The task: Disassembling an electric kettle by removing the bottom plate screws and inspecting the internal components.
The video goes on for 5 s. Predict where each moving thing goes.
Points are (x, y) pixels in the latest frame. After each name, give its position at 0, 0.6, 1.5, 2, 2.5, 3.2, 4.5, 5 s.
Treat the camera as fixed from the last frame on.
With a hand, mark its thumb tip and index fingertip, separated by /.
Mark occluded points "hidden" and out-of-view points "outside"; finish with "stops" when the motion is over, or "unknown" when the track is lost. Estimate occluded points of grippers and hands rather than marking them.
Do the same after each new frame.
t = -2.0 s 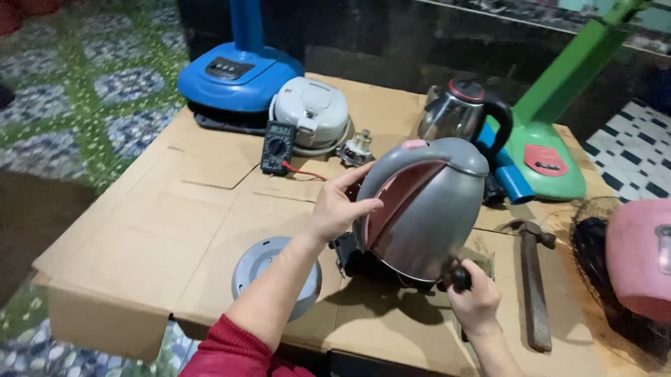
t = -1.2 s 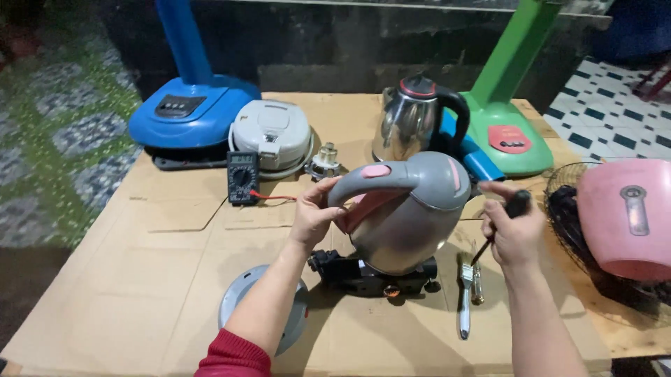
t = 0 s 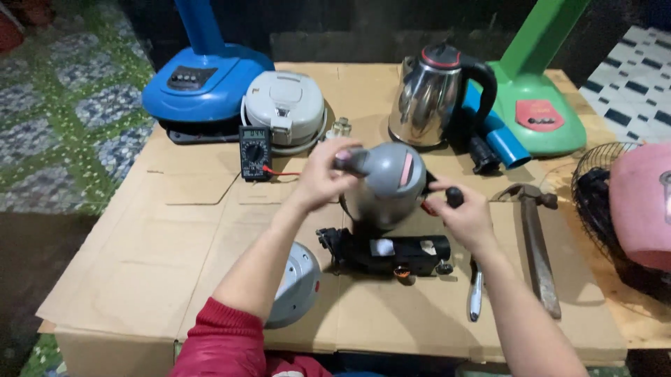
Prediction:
steel kettle with grey and pink handle and hinged lid: (383, 188) (403, 204) (390, 197) (401, 200) (385, 190) (394, 188) (400, 182) (404, 181)
black-handled screwdriver: (451, 198) (433, 245) (428, 250) (432, 258) (414, 251) (443, 204) (443, 210) (459, 199)
left hand: (361, 180)/(360, 144) (401, 201)/(400, 163) (333, 208)/(323, 147) (384, 177)/(372, 124) (303, 152)/(343, 143) (349, 176)/(347, 158) (352, 259)/(341, 219) (372, 271)/(357, 234)
right hand: (430, 198)/(433, 184) (419, 238)/(427, 238) (418, 241)/(420, 229) (424, 246)/(424, 237) (399, 241)/(403, 216) (416, 193)/(429, 177) (421, 200)/(418, 199) (428, 191)/(433, 189)

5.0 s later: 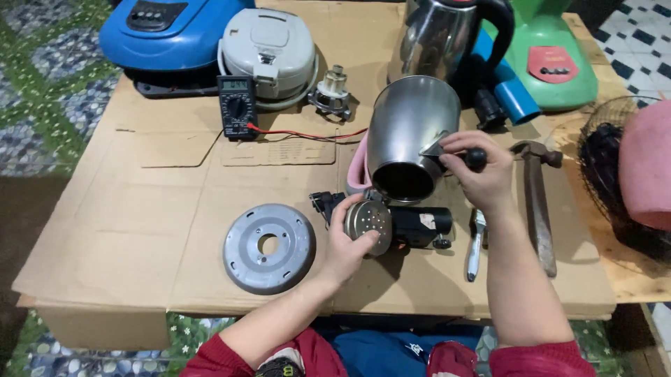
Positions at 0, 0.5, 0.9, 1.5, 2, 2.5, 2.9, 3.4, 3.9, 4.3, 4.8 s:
black-handled screwdriver: (472, 160) (453, 206) (385, 193) (400, 201) (557, 195) (511, 204) (493, 196) stops
clear-handled tester screwdriver: (493, 217) (493, 217) (493, 217) (493, 217) (493, 217) (493, 217) (493, 217) (575, 231) (566, 239) (432, 225) (431, 210)
left hand: (373, 238)/(356, 198) (360, 226)/(355, 195) (358, 226)/(350, 191) (355, 223)/(349, 190) (359, 228)/(348, 192) (357, 226)/(348, 191) (359, 224)/(350, 190) stops
right hand: (439, 151)/(445, 149) (520, 189)/(487, 189) (444, 191)/(451, 199) (450, 217)/(455, 222) (528, 225)/(539, 225) (467, 252)/(458, 232) (502, 230)/(510, 219) (577, 238)/(586, 219) (543, 233)/(540, 241) (413, 224)/(429, 221) (417, 207)/(432, 207)

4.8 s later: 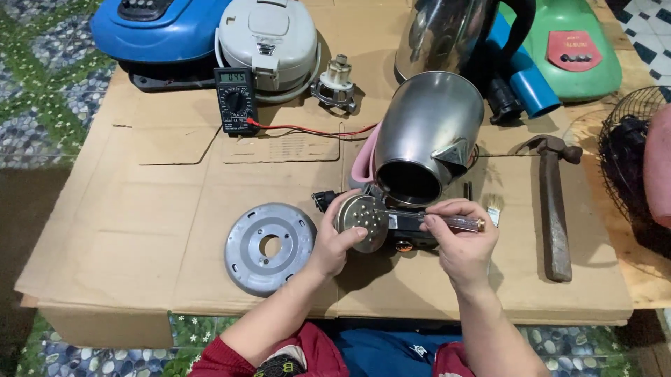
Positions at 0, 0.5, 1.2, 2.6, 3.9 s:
clear-handled tester screwdriver: (440, 220) (434, 218) (472, 196) (409, 203) (397, 210)
right hand: (425, 215)/(441, 214) (411, 222)/(428, 216) (487, 181)/(476, 176) (479, 202)/(447, 225) (494, 201)/(458, 200)

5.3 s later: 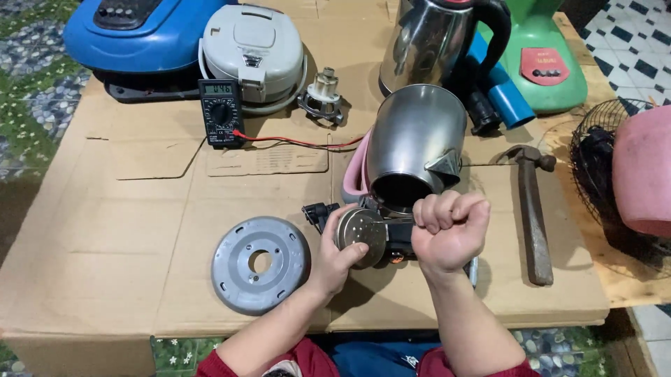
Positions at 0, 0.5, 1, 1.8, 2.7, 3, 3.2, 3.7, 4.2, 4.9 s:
clear-handled tester screwdriver: (414, 220) (402, 213) (407, 219) (416, 215) (416, 230) (417, 215) (411, 211) (420, 220) (416, 209) (410, 208)
right hand: (474, 201)/(462, 217) (406, 210)/(383, 217) (458, 198)/(441, 217) (473, 201)/(462, 218) (478, 232)/(454, 243) (465, 193)/(458, 211) (444, 194)/(449, 211) (452, 206)/(452, 197) (430, 210)/(438, 207) (395, 218)/(390, 214)

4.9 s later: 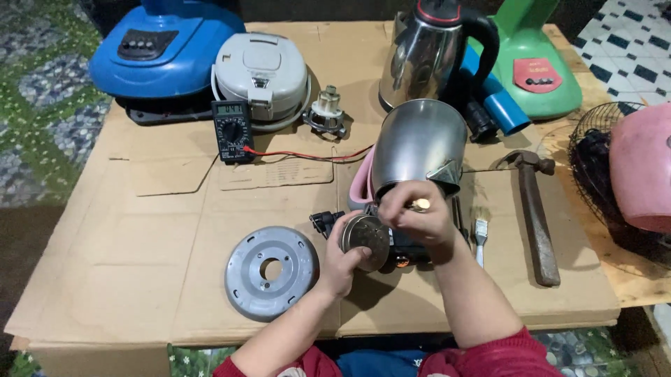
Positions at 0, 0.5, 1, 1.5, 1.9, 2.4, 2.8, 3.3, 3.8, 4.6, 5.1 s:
steel kettle with grey and pink handle and hinged lid: (419, 153) (417, 159) (419, 159) (419, 157) (420, 157) (420, 158) (417, 159) (417, 155) (419, 160) (419, 156) (427, 168)
clear-handled tester screwdriver: (409, 207) (441, 232) (435, 242) (431, 242) (433, 229) (430, 230) (415, 233) (402, 229) (409, 233) (390, 231) (433, 258)
right hand: (395, 217)/(390, 214) (453, 214)/(442, 220) (429, 244)/(441, 242) (423, 246)/(436, 245) (419, 241)/(428, 235) (445, 229)/(428, 226) (423, 234)/(413, 231) (429, 239)/(409, 224) (411, 240)/(412, 238) (411, 230)/(411, 239) (450, 282)/(429, 255)

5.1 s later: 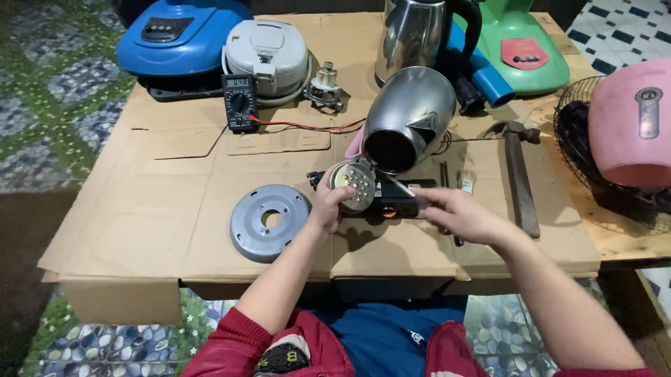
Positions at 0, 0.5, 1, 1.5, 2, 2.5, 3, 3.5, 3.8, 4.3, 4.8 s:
clear-handled tester screwdriver: (411, 194) (393, 185) (389, 182) (388, 178) (387, 178) (385, 178) (384, 176) stops
right hand: (425, 213)/(408, 194) (405, 194)/(392, 179) (405, 190)/(391, 178) (407, 185)/(391, 176) (404, 188)/(389, 176) (399, 187)/(386, 174) (400, 183)/(385, 173) (401, 181)/(385, 172) (405, 174)/(385, 170) (411, 181)/(386, 166) (396, 175)/(382, 172)

